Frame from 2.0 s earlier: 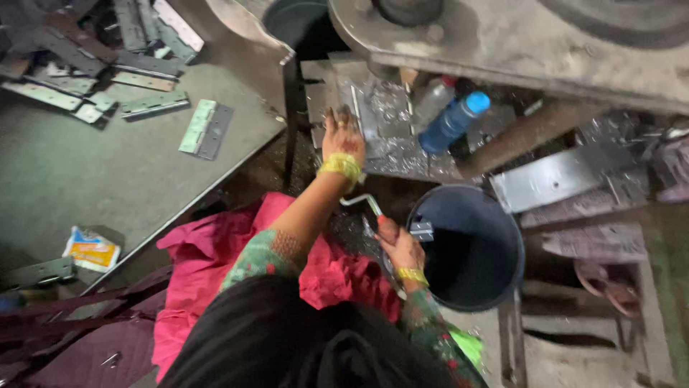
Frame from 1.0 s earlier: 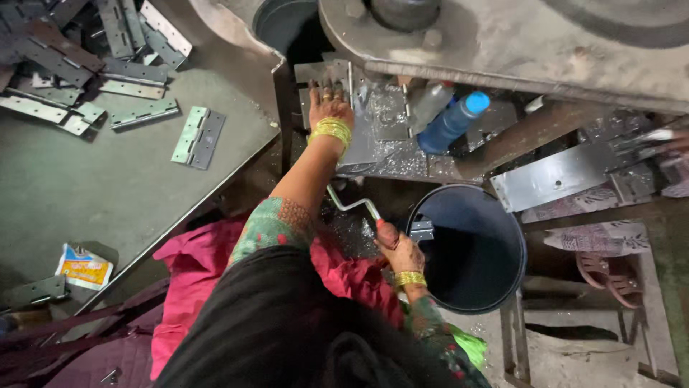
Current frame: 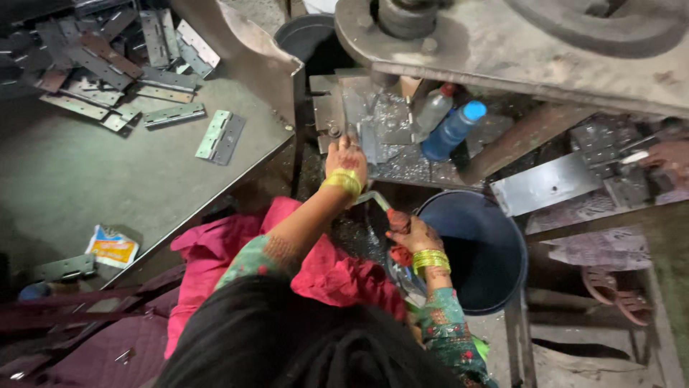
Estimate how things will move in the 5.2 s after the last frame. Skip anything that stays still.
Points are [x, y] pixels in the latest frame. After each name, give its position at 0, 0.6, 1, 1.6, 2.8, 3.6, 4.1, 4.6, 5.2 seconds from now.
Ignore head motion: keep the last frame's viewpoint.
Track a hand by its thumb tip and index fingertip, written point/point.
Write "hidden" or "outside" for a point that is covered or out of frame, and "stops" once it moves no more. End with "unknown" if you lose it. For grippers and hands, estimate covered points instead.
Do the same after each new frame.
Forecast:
open steel hinge: [360, 140] [362, 135] [362, 118] [362, 108] [356, 94] stops
open two-tone steel hinge: [220, 137] [220, 137] [220, 137] [220, 137] [231, 135] [225, 161] [336, 148] [351, 137] [360, 138]
left hand: [362, 157]/[360, 146] [361, 154]/[360, 147] [364, 146]/[359, 143] [358, 135]/[355, 130] [217, 139]/[217, 144] [233, 145]/[200, 128] [341, 161]/[341, 156] [361, 154]/[356, 136] [363, 158]/[359, 145]
right hand: [388, 236]/[409, 224] [381, 243]/[403, 240] [390, 239]/[408, 236] [380, 244]/[399, 239] [400, 239]/[419, 235] [392, 238]/[409, 229] [385, 241]/[404, 239] stops

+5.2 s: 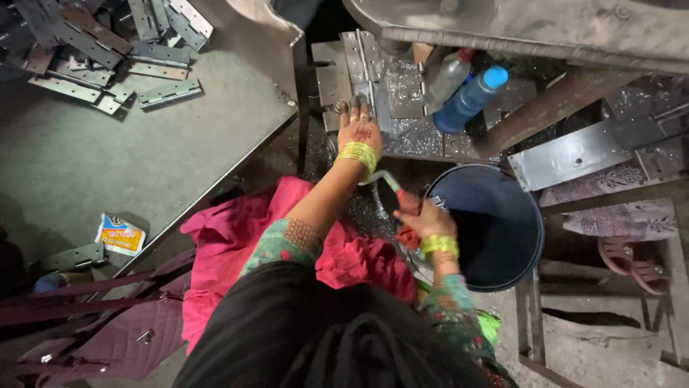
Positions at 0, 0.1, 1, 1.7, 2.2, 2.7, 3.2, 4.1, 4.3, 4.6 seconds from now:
open two-tone steel hinge: [367, 108] [368, 106] [368, 77] [365, 62] [413, 98] [373, 121] [370, 105] [370, 91] [369, 84] [368, 81]
left hand: [371, 129]/[366, 115] [371, 128]/[367, 115] [366, 107]/[364, 102] [362, 94]/[356, 77] [407, 127]/[413, 115] [371, 141]/[368, 138] [372, 124]/[369, 119] [371, 118]/[366, 123] [371, 108]/[365, 114] [368, 105]/[366, 91]
right hand: [398, 215]/[417, 209] [391, 217]/[411, 211] [389, 220]/[406, 216] [394, 219]/[414, 213] [397, 210]/[407, 205] [397, 209]/[406, 200] [389, 220]/[414, 219] [391, 215]/[411, 211] [397, 213]/[406, 207] [393, 215]/[416, 212]

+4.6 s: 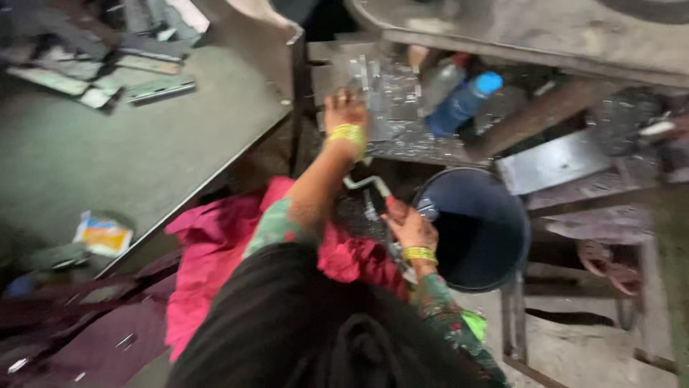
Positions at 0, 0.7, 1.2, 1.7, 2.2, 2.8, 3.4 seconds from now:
bent metal lever with red grip: [383, 189] [387, 184] [384, 189] [388, 187] [399, 175] [401, 160] [388, 161]
open two-tone steel hinge: [363, 82] [360, 68] stops
folded steel hinge: [162, 89] [162, 89] [162, 89] [162, 89] [162, 89] [216, 119] [340, 153]
left hand: [362, 106]/[360, 92] [357, 96]/[352, 81] [362, 92]/[356, 80] [363, 88]/[358, 81] [309, 110]/[310, 104] [208, 126]/[208, 115] [338, 173]/[338, 155]
right hand: [385, 216]/[408, 213] [391, 216]/[403, 216] [386, 217]/[408, 214] [389, 213]/[413, 215] [409, 206]/[428, 202] [439, 158]/[450, 161] [346, 197]/[352, 168]

